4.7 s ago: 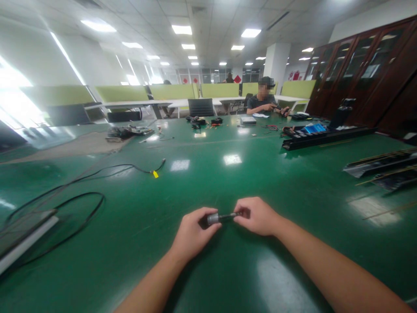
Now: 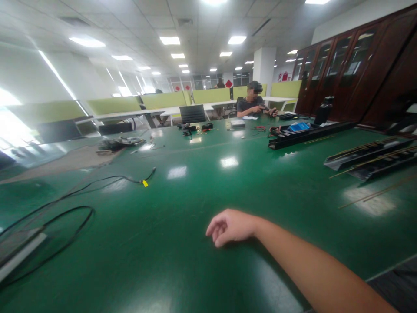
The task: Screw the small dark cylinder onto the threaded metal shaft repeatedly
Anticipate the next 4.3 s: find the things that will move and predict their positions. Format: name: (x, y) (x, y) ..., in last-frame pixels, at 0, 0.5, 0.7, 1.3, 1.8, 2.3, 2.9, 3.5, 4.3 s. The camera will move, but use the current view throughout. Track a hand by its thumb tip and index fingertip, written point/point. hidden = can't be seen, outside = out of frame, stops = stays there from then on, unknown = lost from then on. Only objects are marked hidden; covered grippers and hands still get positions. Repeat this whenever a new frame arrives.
right hand: (217, 251)/(207, 239) (217, 252)/(207, 239) (217, 252)/(207, 239) (231, 214)/(218, 208) (220, 231)/(211, 221) (216, 234)/(209, 224) (213, 234)/(209, 229) stops

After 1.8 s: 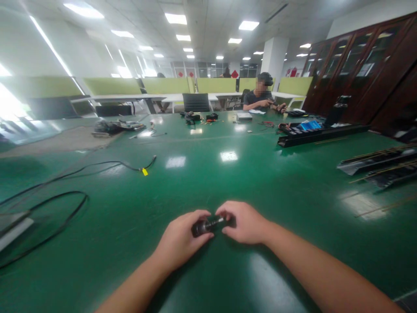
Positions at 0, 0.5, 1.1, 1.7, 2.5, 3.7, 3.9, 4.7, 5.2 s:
right hand: (226, 230)/(217, 218) (221, 233)/(215, 222) (219, 232)/(214, 227) (220, 232)/(215, 228) (220, 230)/(216, 227) (221, 230)/(217, 227) (221, 229)/(218, 226) stops

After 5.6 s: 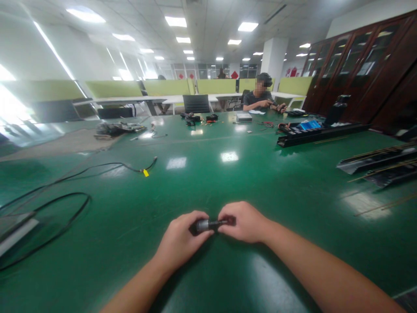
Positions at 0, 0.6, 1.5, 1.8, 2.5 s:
right hand: (221, 230)/(220, 225) (222, 227)/(221, 224) (225, 224)/(224, 222) stops

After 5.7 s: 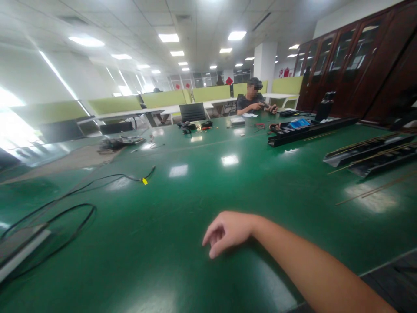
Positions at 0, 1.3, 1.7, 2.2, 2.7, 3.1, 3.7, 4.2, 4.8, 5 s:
dark cylinder and threaded metal shaft assembly: hidden hidden (200, 216) (200, 220) (203, 225) stops
right hand: (212, 263)/(203, 249) (211, 251)/(200, 228) (213, 226)/(207, 205) (212, 229)/(206, 212) (213, 229)/(207, 221) (212, 232)/(209, 226) (212, 229)/(212, 228) stops

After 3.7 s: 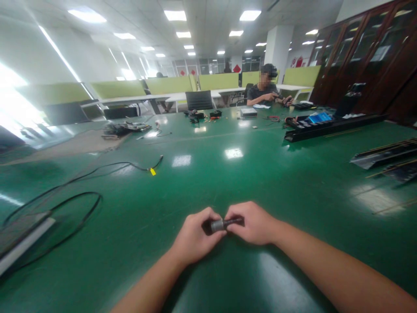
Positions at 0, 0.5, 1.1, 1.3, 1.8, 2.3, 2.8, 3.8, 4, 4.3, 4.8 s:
left hand: (223, 231)/(220, 225) (223, 230)/(220, 225) (222, 229)/(219, 224) (222, 229)/(219, 224) (222, 229)/(219, 224) (221, 228)/(218, 222) (221, 227)/(217, 221) (219, 225)/(216, 219) stops
right hand: (230, 229)/(229, 227) (230, 227)/(229, 226) (231, 226)/(230, 225) (231, 225)/(230, 224) (230, 226)/(229, 223) (230, 225)/(230, 224) (230, 223)/(230, 222) (231, 222)/(231, 220) stops

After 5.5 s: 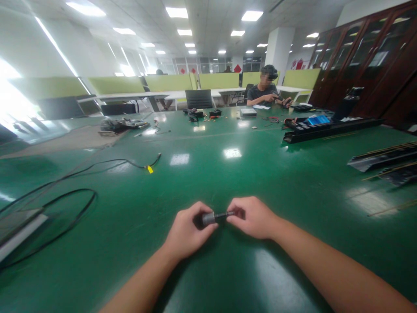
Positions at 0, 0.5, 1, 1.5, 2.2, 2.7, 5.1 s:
left hand: (214, 224)/(212, 218) (213, 223)/(211, 217) (213, 223)/(210, 216) (213, 223)/(210, 216) (212, 222)/(210, 216) (212, 222)/(210, 216) (143, 271)/(136, 239)
right hand: (230, 220)/(230, 218) (231, 219)/(230, 217) (232, 218)/(231, 216) (232, 218)/(232, 215) (233, 217)/(232, 215) (233, 217)/(233, 214) (225, 239)/(220, 229)

